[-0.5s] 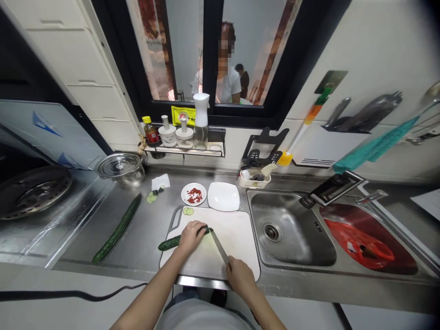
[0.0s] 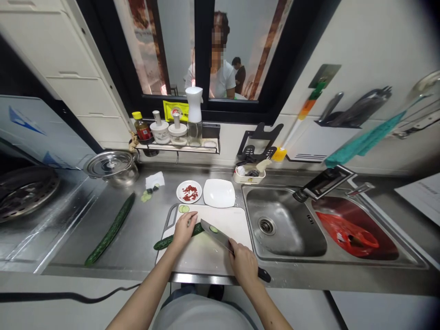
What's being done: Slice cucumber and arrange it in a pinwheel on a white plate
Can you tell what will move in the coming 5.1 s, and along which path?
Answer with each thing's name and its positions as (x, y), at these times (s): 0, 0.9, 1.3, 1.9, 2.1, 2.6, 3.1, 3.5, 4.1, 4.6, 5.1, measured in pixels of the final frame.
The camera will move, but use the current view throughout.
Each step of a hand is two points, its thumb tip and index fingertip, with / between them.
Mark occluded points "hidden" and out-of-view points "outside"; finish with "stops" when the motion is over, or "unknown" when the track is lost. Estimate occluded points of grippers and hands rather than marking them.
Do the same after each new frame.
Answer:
kitchen knife with black handle: (230, 245) (229, 247) (232, 246) (234, 246) (234, 246) (233, 246) (220, 238) (214, 238) (212, 237) (213, 239) (215, 248)
thin cucumber slice: (214, 229) (208, 234) (192, 214) (189, 210) stops
left hand: (195, 216)/(198, 213) (206, 231)/(208, 230) (188, 214)/(189, 210) (186, 209)/(186, 206) (188, 211)/(188, 210) (188, 212)/(189, 211) (200, 226)/(202, 224) stops
right hand: (233, 250)/(229, 241) (231, 253)/(228, 239) (238, 254)/(233, 240) (237, 251)/(233, 242) (237, 250)/(233, 242) (235, 246)/(232, 243) (222, 241)/(221, 243) (217, 239)/(216, 241) (216, 240)/(214, 241) (217, 243)/(215, 243) (220, 251)/(217, 251)

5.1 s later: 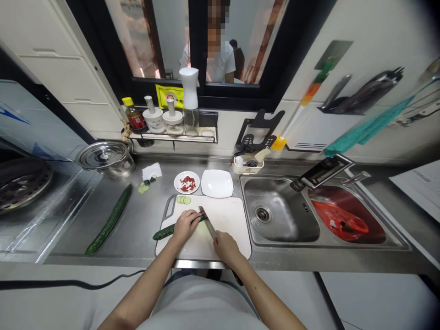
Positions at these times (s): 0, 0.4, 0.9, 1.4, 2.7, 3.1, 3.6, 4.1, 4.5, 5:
kitchen knife with black handle: (214, 236) (216, 239) (214, 236) (212, 233) (212, 233) (210, 231) (208, 229) (208, 229) (210, 233) (211, 235)
right hand: (218, 239)/(215, 238) (221, 242)/(217, 242) (219, 238)/(215, 236) (217, 236)/(213, 235) (216, 237)/(213, 235) (214, 234)/(211, 232) (212, 232)/(209, 230) (212, 232)/(209, 231) (214, 236)/(211, 235) (215, 239)/(213, 238)

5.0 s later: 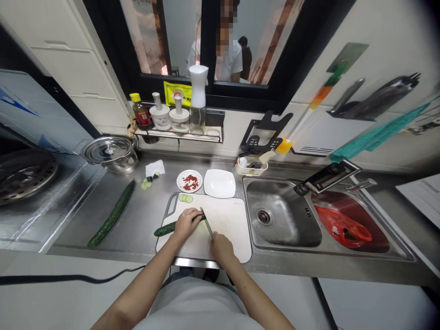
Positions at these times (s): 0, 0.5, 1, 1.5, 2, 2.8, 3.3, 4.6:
kitchen knife with black handle: (212, 235) (208, 226) (214, 240) (211, 232) (208, 227) (216, 243) (227, 235) (231, 233)
thin cucumber slice: hidden hidden hidden hidden hidden hidden (212, 219) (191, 204)
left hand: (200, 216)/(203, 214) (200, 216)/(203, 214) (200, 216)/(203, 214) (200, 216)/(203, 214) (200, 216)/(203, 214) (200, 216)/(203, 214) (197, 213)/(199, 209) (190, 204)/(188, 203)
right hand: (216, 239)/(214, 238) (211, 229)/(209, 229) (218, 244)/(215, 244) (215, 236)/(212, 236) (211, 230)/(209, 229) (222, 248)/(219, 248) (229, 237)/(226, 234) (236, 239)/(234, 229)

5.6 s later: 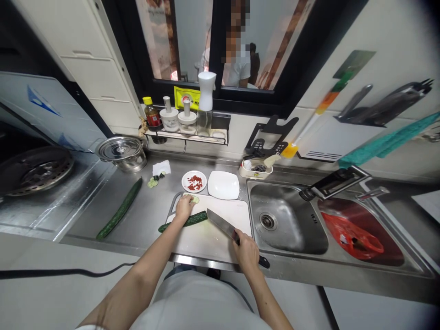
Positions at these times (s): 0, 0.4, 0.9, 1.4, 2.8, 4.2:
kitchen knife with black handle: (233, 233) (233, 234) (229, 229) (218, 228) (216, 233) (215, 234)
left hand: (194, 201)/(193, 200) (195, 201)/(194, 199) (195, 210)/(195, 209) (203, 215)/(205, 213) stops
right hand: (236, 239)/(235, 231) (235, 239)/(234, 231) (231, 231)/(229, 235) (220, 229)/(219, 229) (220, 237)/(217, 237) (220, 237)/(217, 237)

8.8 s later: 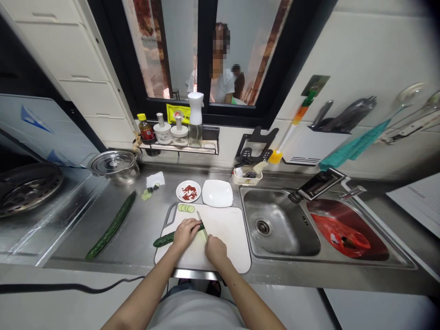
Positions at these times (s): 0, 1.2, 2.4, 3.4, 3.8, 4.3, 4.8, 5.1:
kitchen knife with black handle: (207, 237) (216, 257) (228, 240) (230, 244) (232, 242) stops
thin cucumber slice: hidden hidden (206, 223) (207, 227) (195, 214) (194, 209) stops
left hand: (198, 225)/(201, 223) (199, 225)/(201, 223) (197, 218)/(199, 215) (203, 225)/(203, 225) (192, 215)/(193, 214) (190, 208)/(193, 207) stops
right hand: (212, 242)/(209, 242) (223, 264)/(218, 262) (233, 246)/(229, 233) (234, 251)/(231, 237) (237, 251)/(234, 238) (238, 250)/(234, 238) stops

